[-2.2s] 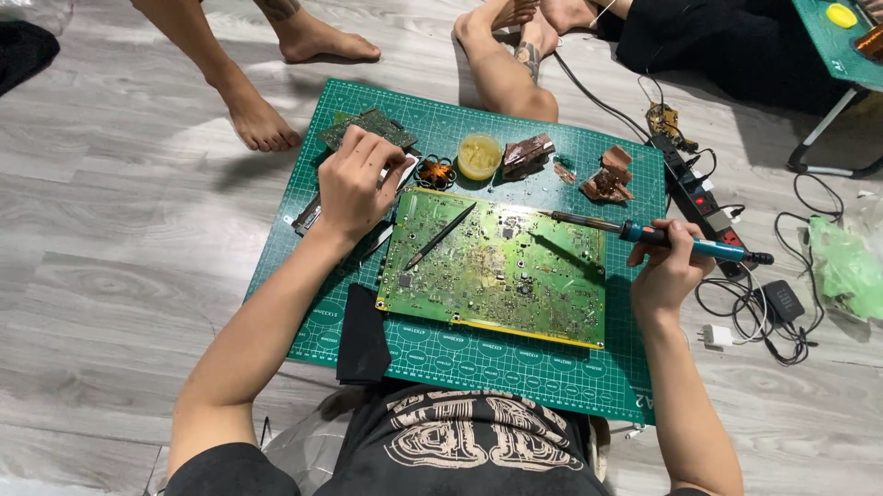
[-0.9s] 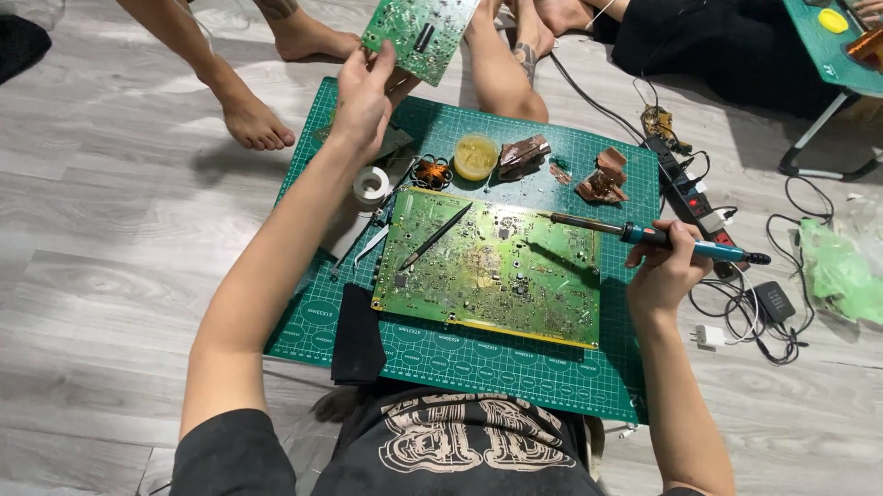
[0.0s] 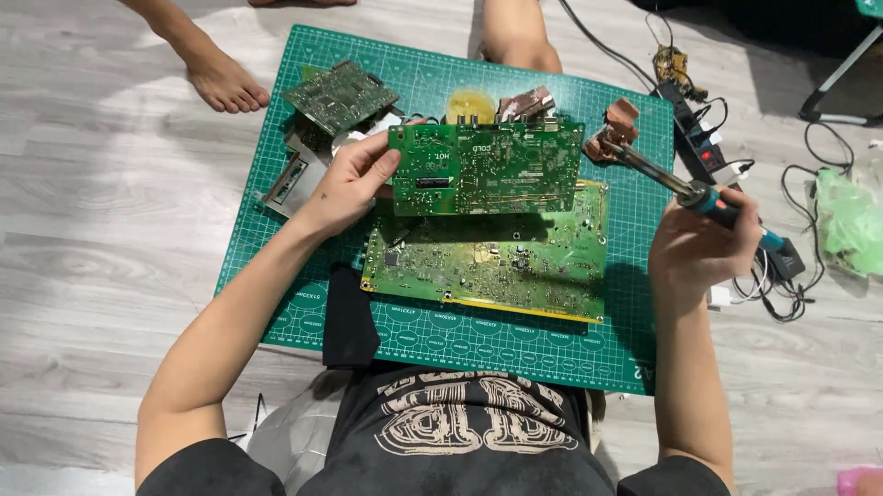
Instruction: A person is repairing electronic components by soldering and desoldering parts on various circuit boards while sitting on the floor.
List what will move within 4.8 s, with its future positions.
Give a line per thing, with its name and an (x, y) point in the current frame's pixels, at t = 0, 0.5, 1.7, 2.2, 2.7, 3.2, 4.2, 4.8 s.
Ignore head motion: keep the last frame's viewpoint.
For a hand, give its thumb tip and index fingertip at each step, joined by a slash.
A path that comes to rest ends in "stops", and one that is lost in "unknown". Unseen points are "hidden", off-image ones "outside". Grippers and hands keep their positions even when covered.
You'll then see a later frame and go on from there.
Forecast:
teal soldering iron: (709, 201) (691, 209) (717, 211) (706, 213) (681, 210) (646, 210) (643, 213) (637, 218)
medium green circuit board with black slot: (484, 168) (496, 188) (480, 172) (471, 173) (463, 176) stops
left hand: (400, 155)/(421, 132) (412, 165)/(414, 180) (391, 145)/(413, 132) (387, 142)/(410, 126) (384, 146)/(406, 143) (383, 148)/(404, 135) stops
right hand: (755, 208)/(729, 197) (735, 211)/(711, 201) (765, 215)/(737, 211) (750, 212)/(731, 209) (717, 199)/(702, 202) (668, 201)/(651, 203) (660, 204)/(644, 204) (652, 213)/(636, 210)

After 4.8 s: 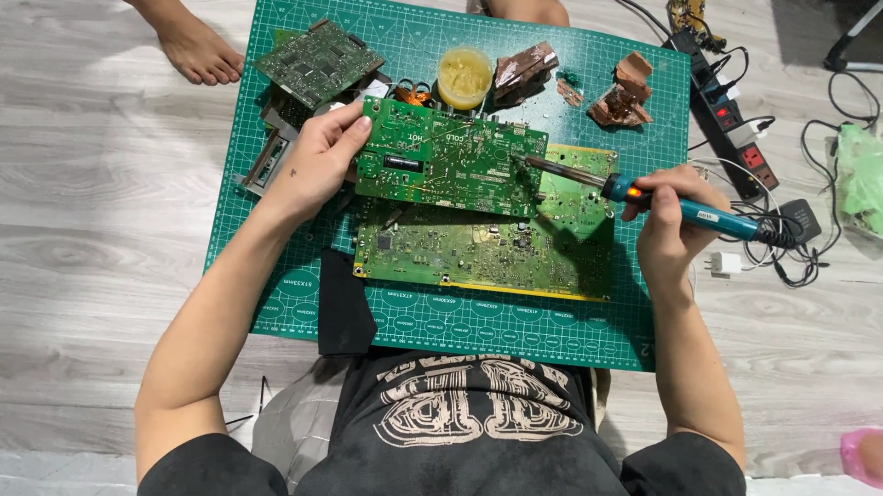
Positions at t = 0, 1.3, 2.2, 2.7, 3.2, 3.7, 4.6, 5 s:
teal soldering iron: (643, 196) (620, 221) (675, 184) (681, 182) (693, 179) (692, 178) (696, 185) (681, 201)
medium green circuit board with black slot: (451, 157) (451, 164) (462, 188) (476, 222) stops
thin black stick tool: (396, 215) (396, 215) (396, 215) (396, 215) (408, 136) (423, 42) (444, 118) (468, 159)
left hand: (369, 123)/(390, 112) (370, 130)/(377, 148) (374, 144)/(372, 178) (367, 150)/(392, 151) (433, 140)/(441, 120) (403, 32)/(409, 18) (421, 117)/(427, 94) (453, 158)/(456, 139)
right hand: (659, 189)/(641, 187) (626, 218)/(615, 212) (696, 179)/(679, 176) (711, 173)/(690, 176) (729, 173)/(705, 172) (728, 173)/(706, 171) (742, 175)/(715, 179) (719, 181)/(714, 186)

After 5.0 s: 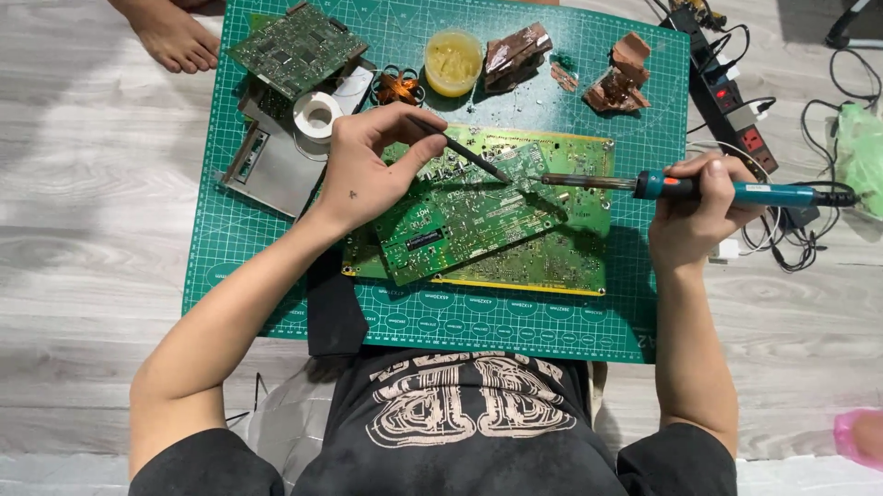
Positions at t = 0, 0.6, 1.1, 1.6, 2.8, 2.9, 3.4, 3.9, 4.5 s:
teal soldering iron: (680, 187) (664, 191) (658, 197) (643, 230) (669, 223) (668, 220) (683, 206) (681, 197) (659, 210)
thin black stick tool: (458, 147) (461, 146) (460, 146) (456, 146) (442, 135) (440, 133) (402, 111) (398, 134) (395, 131)
left hand: (442, 147)/(446, 127) (442, 143)/(445, 123) (437, 143)/(443, 122) (433, 143)/(439, 123) (420, 130)/(424, 109) (418, 128)/(421, 107) (370, 92)/(362, 60) (359, 89)/(358, 96) (402, 179)/(402, 176)
right hand: (719, 167)/(714, 171) (690, 168)/(677, 178) (680, 179)/(658, 187) (652, 219)/(632, 222) (689, 215)/(668, 209) (689, 209)/(669, 205) (711, 195)/(681, 194) (707, 183)/(683, 189) (672, 199)/(648, 197)

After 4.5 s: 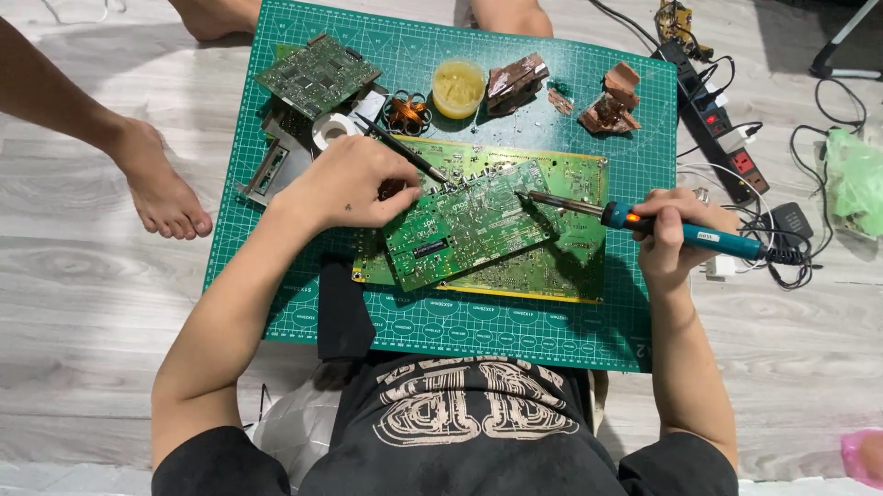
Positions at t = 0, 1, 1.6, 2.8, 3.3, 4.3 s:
teal soldering iron: (648, 222) (650, 223) (650, 226) (676, 181) (665, 174) (659, 173)
right hand: (660, 212)/(638, 211) (664, 209)/(641, 212) (665, 211)/(642, 214) (705, 157)/(681, 175) (691, 153)/(667, 167) (683, 152)/(660, 162)

